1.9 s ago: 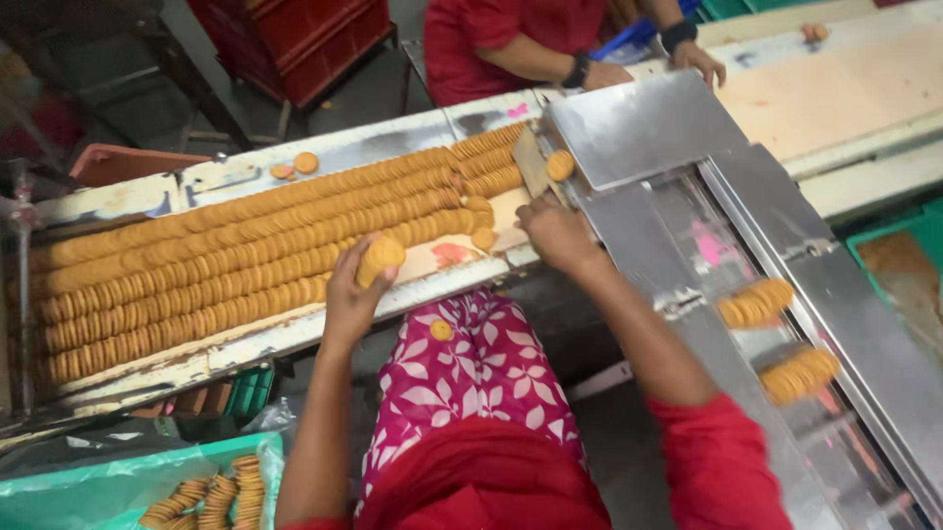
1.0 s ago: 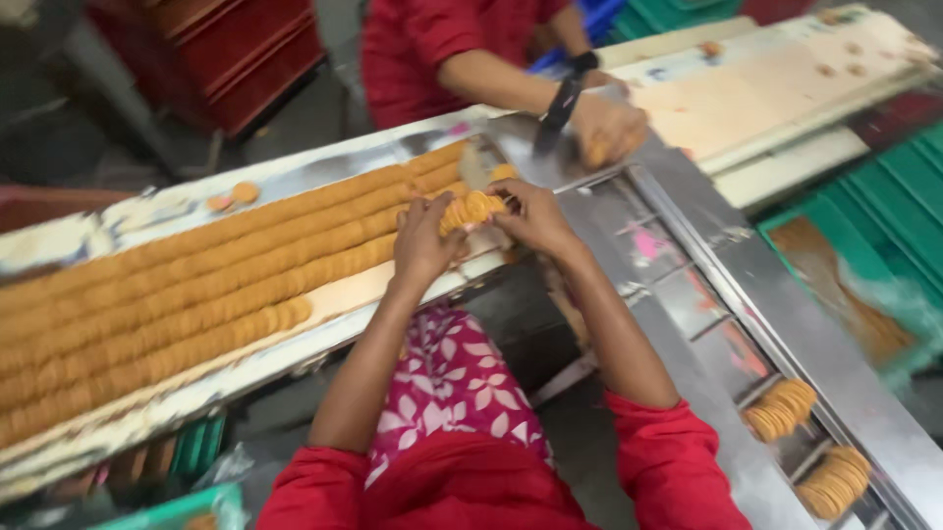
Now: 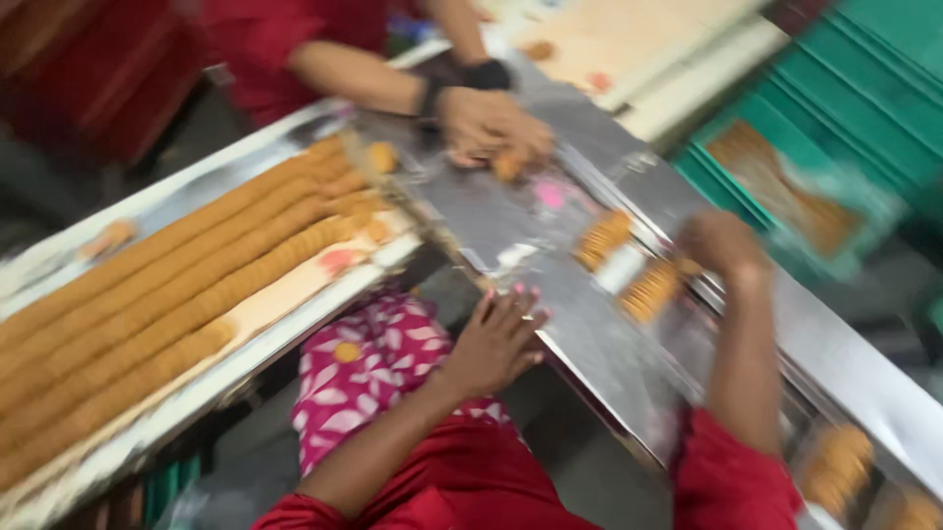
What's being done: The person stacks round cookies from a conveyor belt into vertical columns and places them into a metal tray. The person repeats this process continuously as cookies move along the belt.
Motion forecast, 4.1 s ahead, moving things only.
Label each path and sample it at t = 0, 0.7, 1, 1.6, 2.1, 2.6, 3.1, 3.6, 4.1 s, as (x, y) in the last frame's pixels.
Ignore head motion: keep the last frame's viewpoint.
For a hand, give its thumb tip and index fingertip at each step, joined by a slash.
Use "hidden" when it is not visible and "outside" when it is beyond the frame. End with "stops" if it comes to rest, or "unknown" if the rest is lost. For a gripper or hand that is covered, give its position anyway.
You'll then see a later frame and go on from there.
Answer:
stack of round cookies: hidden (348, 212) (303, 238) (310, 259) (310, 240) (210, 302) (377, 239) (594, 203) hidden
stack of round cookies: hidden (342, 189) (302, 218) (312, 236) (327, 222) (517, 143) (632, 279) (748, 364) (748, 364)
left hand: (537, 357)/(544, 313) (375, 228)/(357, 206) (311, 253)/(286, 229) (330, 279)/(301, 243) (322, 248)/(302, 222) (222, 309)/(196, 283) (394, 251)/(377, 217) (605, 208)/(583, 182) (324, 315)/(320, 297)
right hand: (674, 253)/(682, 240) (382, 216)/(383, 214) (346, 238)/(340, 213) (353, 266)/(332, 229) (357, 243)/(352, 206) (547, 171)/(547, 127) (670, 291)/(633, 244) (708, 311)/(714, 259) (580, 269)/(575, 226)

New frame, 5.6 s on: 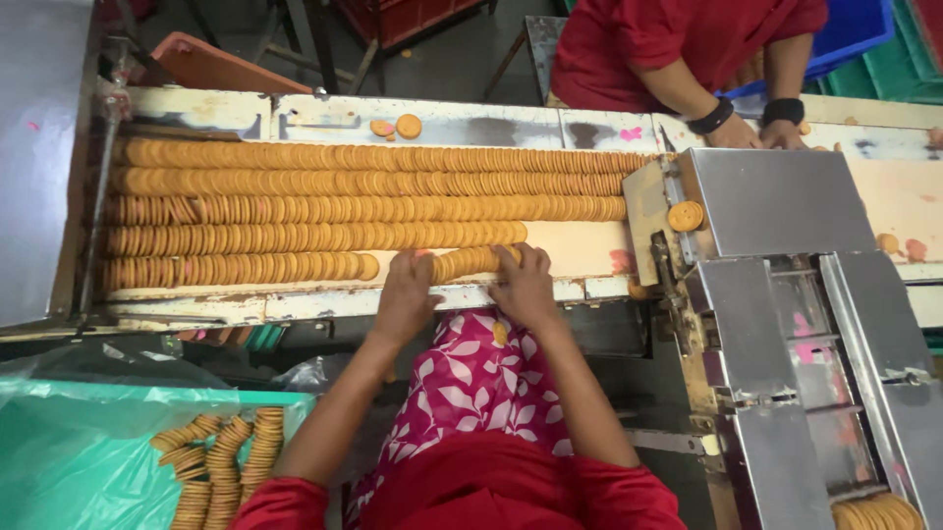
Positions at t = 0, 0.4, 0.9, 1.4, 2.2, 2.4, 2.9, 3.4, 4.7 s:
stack of round cookies: (445, 266) (451, 263) (515, 272) (880, 378) (885, 449) (887, 466) hidden hidden hidden
stack of round cookies: (486, 259) (486, 262) (633, 280) (886, 509) outside outside hidden hidden hidden
stack of round cookies: hidden hidden hidden hidden hidden hidden (489, 230) (481, 232) (903, 422)
stack of round cookies: hidden hidden hidden hidden hidden hidden (549, 211) (528, 219) outside
left hand: (439, 291)/(432, 256) (460, 285)/(460, 252) (517, 284)/(512, 247) (855, 385)/(861, 342) (633, 399)/(657, 365) (544, 300)/(553, 270) (476, 253)/(475, 225) (483, 255)/(485, 221) (834, 400)/(871, 363)
right hand: (490, 287)/(497, 248) (474, 290)/(474, 254) (610, 296)/(625, 253) (869, 513)/(866, 469) (853, 432)/(862, 401) (622, 304)/(627, 265) (529, 254)/(535, 218) (500, 259)/(505, 226) (890, 480)/(884, 433)

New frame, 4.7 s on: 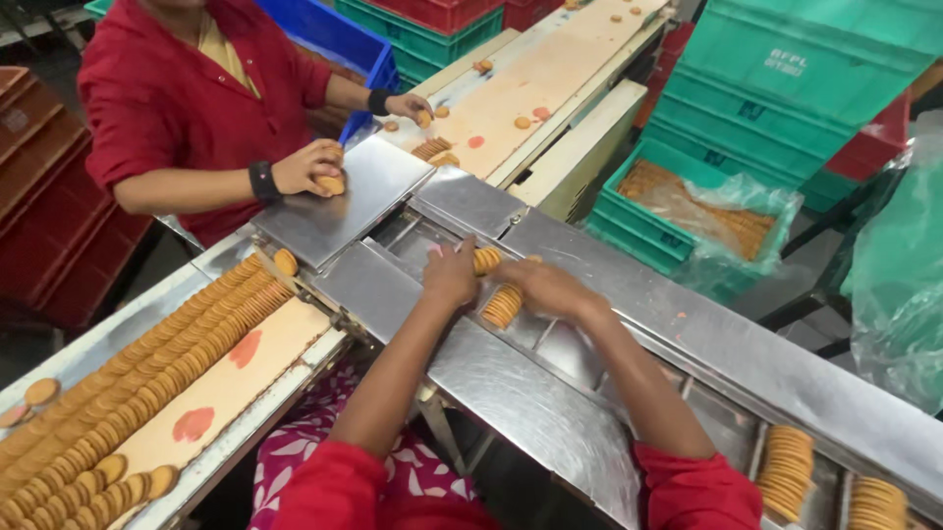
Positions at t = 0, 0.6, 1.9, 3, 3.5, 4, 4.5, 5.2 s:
stack of round cookies: (485, 261) (505, 311) (505, 311) hidden hidden hidden hidden hidden
stack of round cookies: (502, 305) (502, 305) (764, 444) hidden hidden hidden hidden hidden
stack of round cookies: hidden hidden hidden (167, 356) (176, 371) (191, 363) (197, 311) (468, 236)
stack of round cookies: hidden hidden hidden (188, 320) (188, 357) (196, 348) (139, 275) (533, 307)
single round cookie: hidden (429, 327) (297, 468) (41, 505) stops
left hand: (478, 278)/(469, 238) (435, 340)/(417, 296) (276, 458)/(292, 453) (206, 386)/(182, 360) (205, 383)/(198, 363) (249, 374)/(235, 344) (285, 319)/(263, 285) (476, 252)/(453, 231)
right hand: (527, 295)/(493, 274) (503, 254)/(492, 234) (731, 455)/(738, 443) (298, 298)/(288, 281) (279, 356)/(258, 329) (277, 366)/(258, 339) (285, 283)/(283, 230) (559, 310)/(521, 285)

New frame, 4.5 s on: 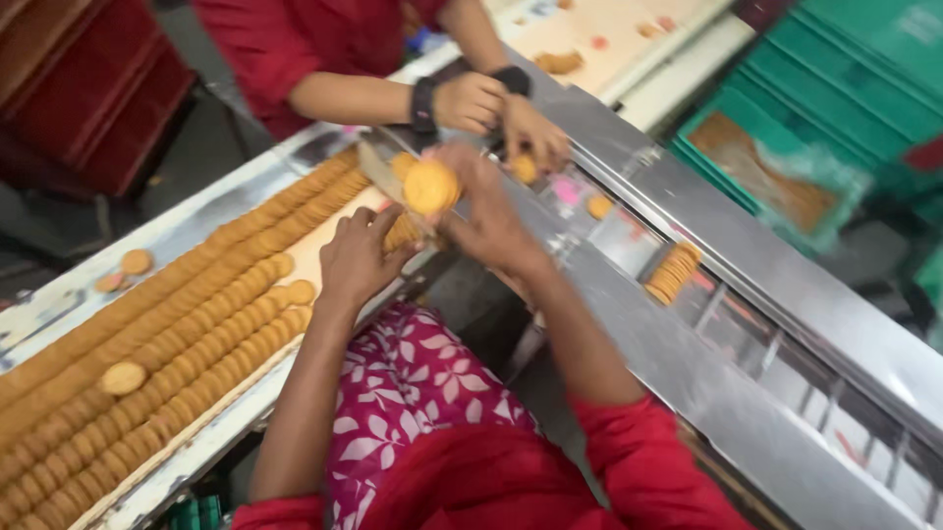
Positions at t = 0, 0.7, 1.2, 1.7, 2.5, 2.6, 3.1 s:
stack of round cookies: (401, 231) (635, 209) (660, 245) (796, 370) stops
stack of round cookies: (430, 187) (706, 296) (933, 468) stops
single round cookie: hidden hidden hidden outside outside (934, 524) (760, 350)
left hand: (418, 252)/(398, 212) (596, 223)/(572, 197) (607, 253)/(608, 224) (590, 255)/(600, 227) (649, 306)/(646, 303) (652, 311)/(671, 306) (668, 345)/(693, 331)
right hand: (440, 217)/(447, 161) (674, 299)/(641, 266) (753, 328)/(741, 306) outside outside outside (754, 359)/(750, 345)

